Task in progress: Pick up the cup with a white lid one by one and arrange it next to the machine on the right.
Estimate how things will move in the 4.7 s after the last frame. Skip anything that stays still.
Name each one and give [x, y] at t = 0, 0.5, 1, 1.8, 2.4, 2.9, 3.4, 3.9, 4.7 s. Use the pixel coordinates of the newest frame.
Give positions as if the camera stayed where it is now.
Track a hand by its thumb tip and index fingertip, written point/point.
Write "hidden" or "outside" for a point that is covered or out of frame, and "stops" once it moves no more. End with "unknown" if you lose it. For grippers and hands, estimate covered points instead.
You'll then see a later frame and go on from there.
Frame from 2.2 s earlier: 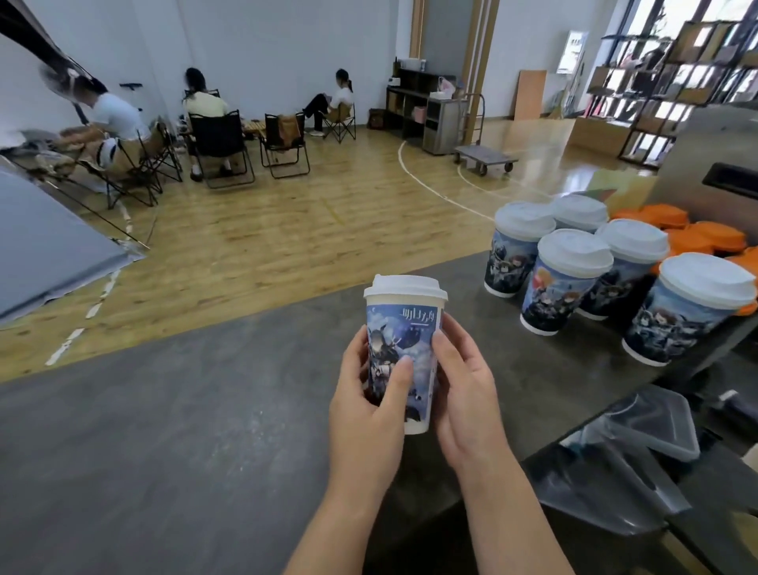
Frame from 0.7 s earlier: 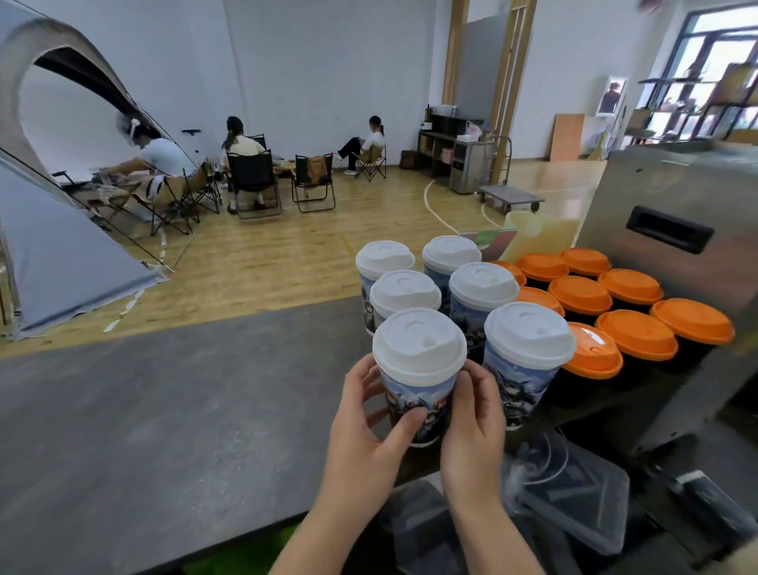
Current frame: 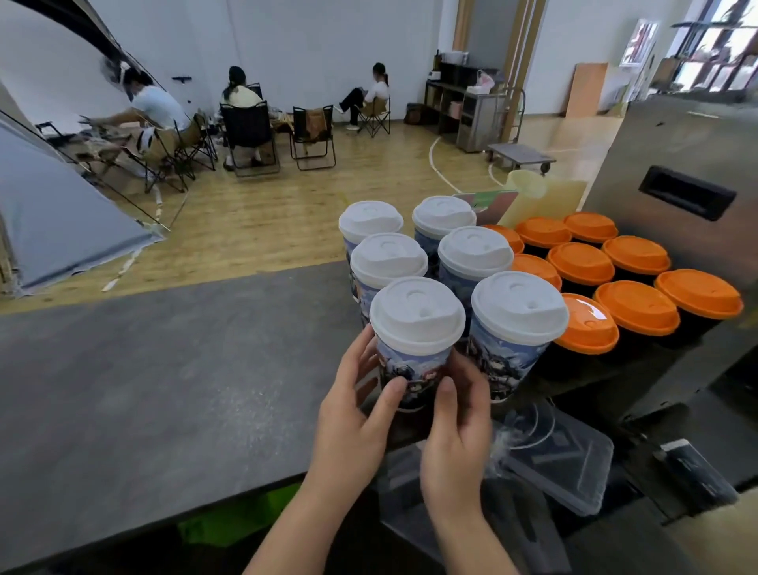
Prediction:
blue printed cup with white lid: [416, 340] [381, 375] hidden hidden hidden hidden hidden hidden hidden
left hand: [396, 382]/[374, 328] [220, 441]/[233, 400] unknown
right hand: [446, 373]/[451, 350] [343, 460]/[325, 440] outside outside outside outside outside outside outside

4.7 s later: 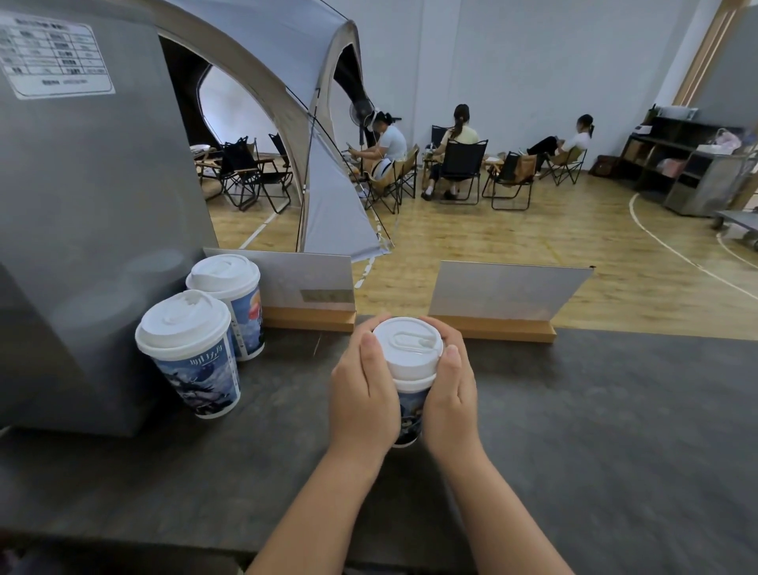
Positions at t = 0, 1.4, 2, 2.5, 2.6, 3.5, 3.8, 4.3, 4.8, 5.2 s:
blue printed cup with white lid: [407, 379] [404, 377] [404, 378] [404, 380] [404, 380] [420, 367] [412, 351] [410, 359] [418, 349] [481, 387]
left hand: [366, 333]/[391, 314] [396, 358]/[386, 320] [367, 336]/[383, 337] [417, 373]/[388, 318] [417, 373]/[388, 318] [428, 389]/[387, 329] [396, 360]/[386, 322] [397, 366]/[382, 344] [394, 370]/[385, 328] [475, 429]/[446, 353]
right hand: [446, 340]/[419, 322] [416, 361]/[422, 322] [429, 342]/[416, 333] [405, 366]/[415, 321] [404, 368]/[416, 319] [459, 316]/[415, 330] [434, 349]/[441, 317] [433, 359]/[436, 333] [433, 356]/[436, 327] [512, 406]/[513, 371]

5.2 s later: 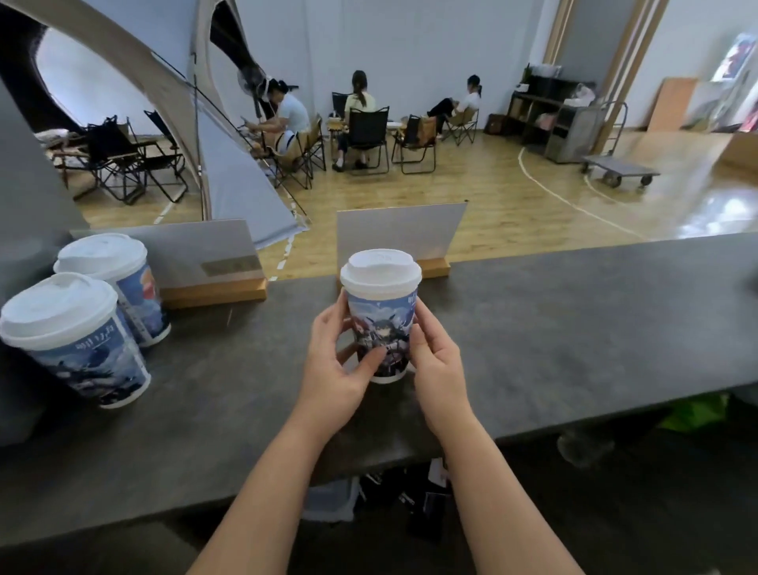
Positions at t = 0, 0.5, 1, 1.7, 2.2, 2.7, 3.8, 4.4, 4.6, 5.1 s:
blue printed cup with white lid: [381, 314] outside outside outside outside outside hidden hidden hidden hidden
blue printed cup with white lid: [78, 340] [78, 340] [78, 340] [78, 340] [78, 340] [78, 340] [78, 340] [155, 317] [228, 310] [243, 325]
left hand: [380, 349]/[346, 290] outside outside outside outside [724, 308]/[718, 298] [109, 427]/[124, 410] [116, 317]/[107, 309] [199, 304]/[194, 302] [174, 304]/[185, 274]
right hand: [409, 325]/[407, 296] outside outside outside outside [753, 282]/[741, 276] [249, 349]/[226, 349] [171, 284]/[156, 277] [230, 287]/[231, 276] [262, 288]/[265, 257]

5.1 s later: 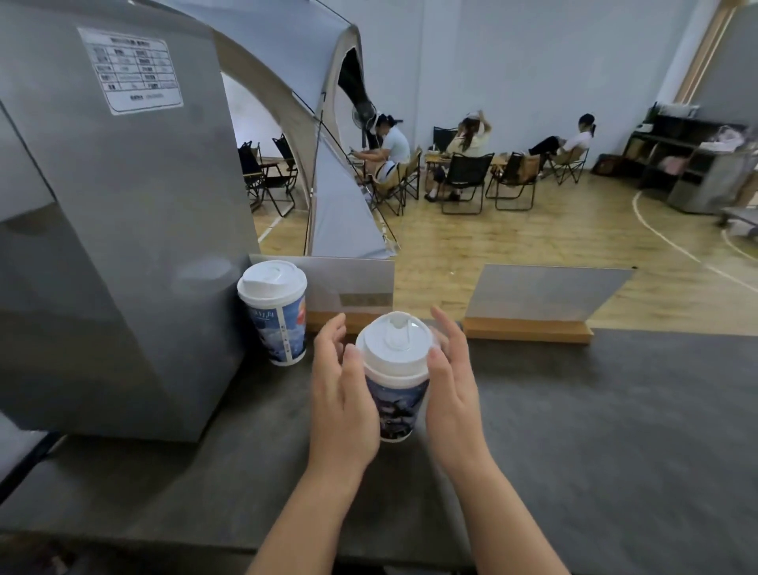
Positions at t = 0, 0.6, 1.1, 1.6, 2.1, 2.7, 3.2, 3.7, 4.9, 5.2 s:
blue printed cup with white lid: [396, 375] [402, 370] [393, 379] [403, 380] [397, 383] [401, 380] [399, 382] [399, 382] [387, 383] [384, 387]
left hand: [347, 347]/[349, 314] [359, 324]/[391, 311] [342, 301]/[379, 327] [369, 342]/[384, 317] [352, 316]/[366, 325] [361, 342]/[382, 320] [401, 366]/[387, 320] [369, 337]/[385, 335] [375, 343]/[368, 303] [386, 364]/[365, 323]
right hand: [429, 344]/[427, 309] [441, 337]/[415, 318] [435, 338]/[418, 317] [440, 340]/[413, 322] [450, 337]/[429, 342] [431, 347]/[414, 325] [413, 362]/[414, 325] [415, 329]/[396, 328] [401, 354]/[415, 320] [431, 326]/[398, 341]

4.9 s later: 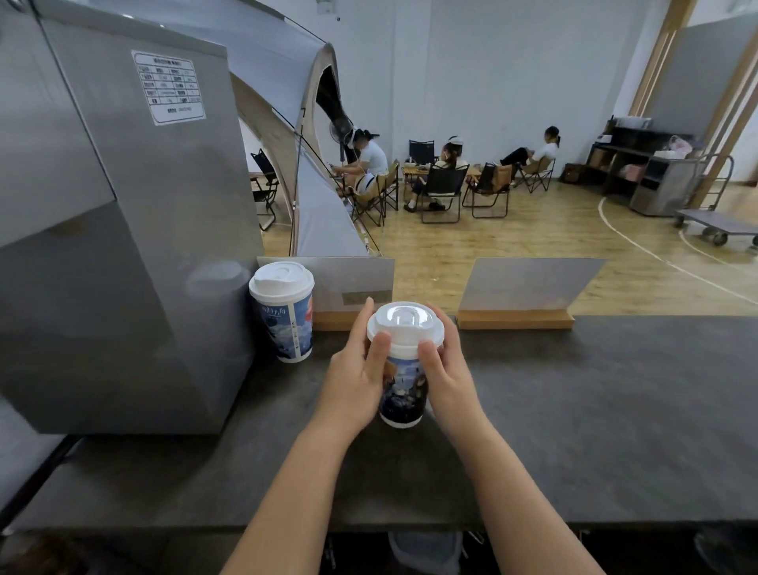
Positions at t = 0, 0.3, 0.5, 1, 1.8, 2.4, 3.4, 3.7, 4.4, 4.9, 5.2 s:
blue printed cup with white lid: [404, 362] [398, 367] [400, 367] [497, 377] outside outside outside outside hidden hidden hidden
left hand: [393, 325]/[378, 295] [401, 346]/[376, 314] [415, 387]/[376, 327] [487, 382]/[473, 331] outside outside outside outside outside [360, 465]/[373, 434] [270, 355]/[261, 344]
right hand: [414, 336]/[421, 309] [437, 311]/[406, 329] [445, 330]/[416, 345] [531, 364]/[491, 357] outside outside outside outside outside [472, 392]/[454, 385] [341, 312]/[328, 299]

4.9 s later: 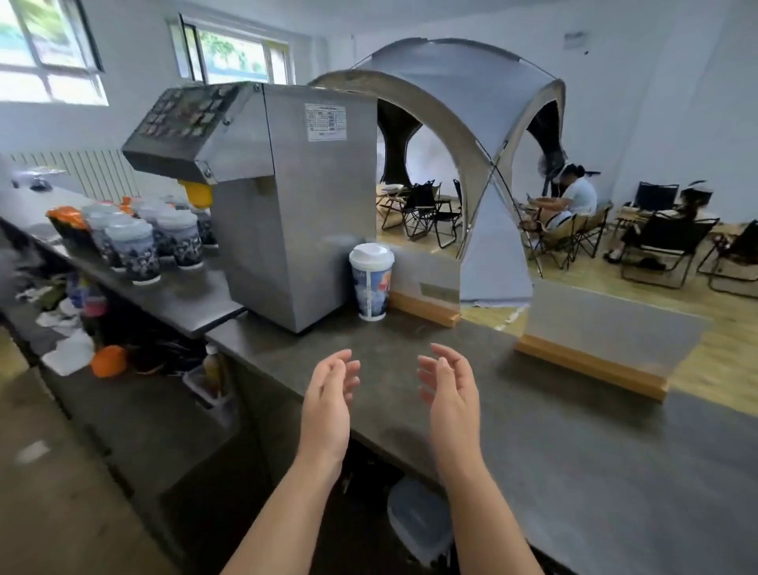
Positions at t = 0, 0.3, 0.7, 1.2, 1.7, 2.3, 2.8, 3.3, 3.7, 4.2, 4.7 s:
blue printed cup with white lid: [372, 281] [372, 281] [378, 285] [394, 317] [382, 309] [387, 312] [392, 319] [387, 319] [385, 309] [385, 311] [389, 317]
left hand: [335, 360]/[355, 350] [338, 295]/[340, 290] [354, 279]/[357, 272] [368, 303]/[375, 300] [374, 277]/[387, 270] [379, 290]/[387, 274] [380, 275]/[390, 283] [368, 261]/[393, 273] [363, 275]/[383, 270] [375, 289]/[381, 273] [369, 282]/[380, 283]
right hand: [440, 359]/[427, 347] [394, 284]/[392, 274] [387, 276]/[384, 274] [407, 314]/[398, 304] [384, 283]/[401, 272] [389, 291]/[407, 283] [414, 287]/[410, 283] [413, 299]/[406, 284] [410, 289]/[409, 277] [391, 291]/[407, 278] [414, 295]/[406, 287]

